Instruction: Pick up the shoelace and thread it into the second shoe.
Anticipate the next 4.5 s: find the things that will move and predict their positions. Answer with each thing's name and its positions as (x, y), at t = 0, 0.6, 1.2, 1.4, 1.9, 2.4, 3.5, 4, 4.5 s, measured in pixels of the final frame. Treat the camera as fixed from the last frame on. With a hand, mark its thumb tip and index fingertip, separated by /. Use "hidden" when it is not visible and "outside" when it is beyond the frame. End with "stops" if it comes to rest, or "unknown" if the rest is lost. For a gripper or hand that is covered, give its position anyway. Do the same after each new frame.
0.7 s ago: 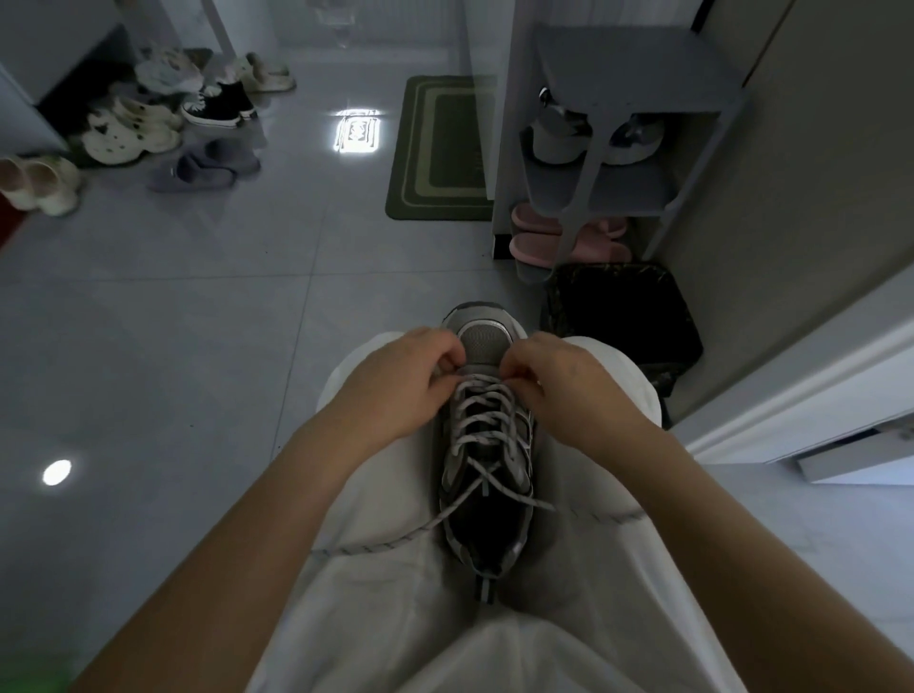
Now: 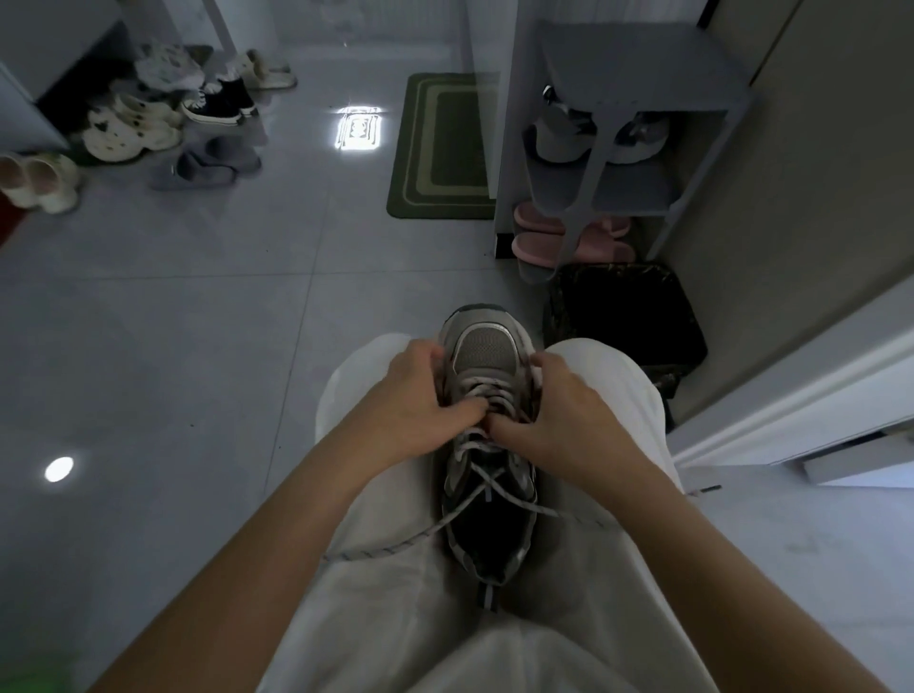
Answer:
gray sneaker: (488, 446) (493, 448) (493, 444) (492, 447) (492, 449) (490, 448) (505, 424) (497, 422) (484, 424)
light gray shoelace: (487, 434) (496, 436) (495, 431) (492, 437) (493, 436) (490, 442) (515, 398) (495, 388) (482, 385)
left hand: (489, 402)/(450, 356) (487, 423)/(460, 364) (503, 456)/(480, 394) (481, 468)/(479, 394) (483, 430)/(459, 390) (502, 486)/(486, 410) (506, 448)/(468, 452) (468, 434)/(452, 456) (471, 436)/(455, 451)
right hand: (484, 412)/(523, 350) (521, 417)/(516, 359) (497, 444)/(524, 382) (499, 456)/(513, 391) (493, 437)/(521, 383) (497, 477)/(519, 397) (529, 454)/(559, 465) (516, 465)/(539, 451) (517, 402)/(509, 404)

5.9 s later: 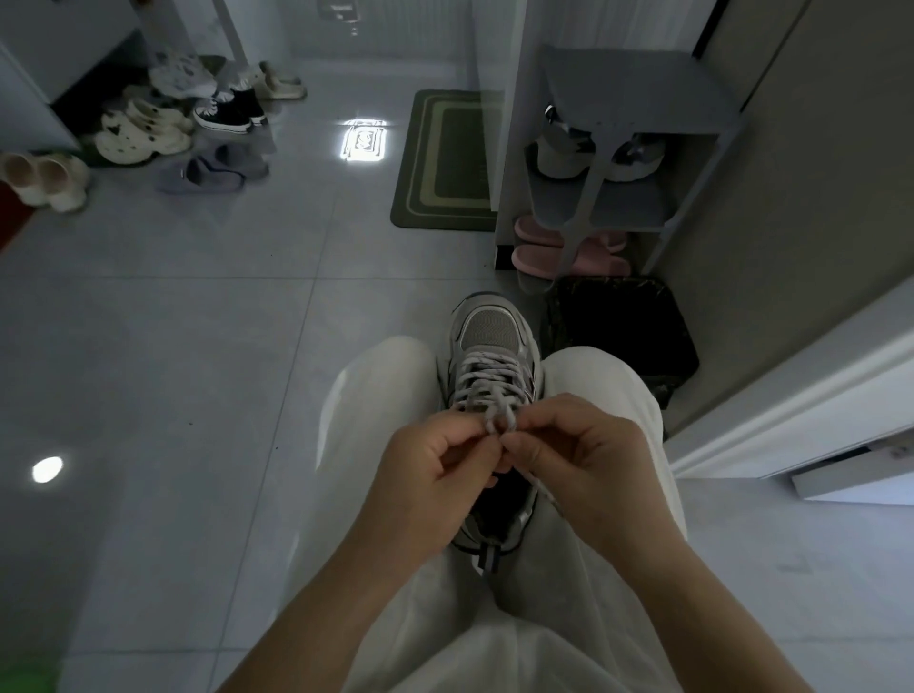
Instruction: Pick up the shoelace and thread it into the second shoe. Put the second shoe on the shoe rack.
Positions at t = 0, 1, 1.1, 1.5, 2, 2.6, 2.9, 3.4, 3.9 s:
gray sneaker: (494, 414) (492, 422) (492, 421) (490, 421) (491, 421) (495, 412) (485, 281) (511, 184) (552, 170)
light gray shoelace: (494, 397) (491, 406) (491, 404) (489, 404) (489, 403) (499, 375) (504, 245) (532, 155) (564, 139)
left hand: (498, 438)/(521, 439) (497, 457)/(468, 461) (481, 474)/(442, 473) (475, 522)/(446, 545) (489, 453)/(471, 472) (486, 469)/(438, 420) (484, 327)/(441, 337) (488, 171)/(483, 181) (527, 133)/(522, 146)
right hand: (493, 441)/(498, 425) (548, 462)/(549, 461) (526, 491)/(548, 486) (504, 484)/(499, 492) (499, 493)/(499, 504) (525, 431)/(535, 445) (510, 318)/(506, 339) (524, 213)/(537, 221) (604, 222)/(613, 225)

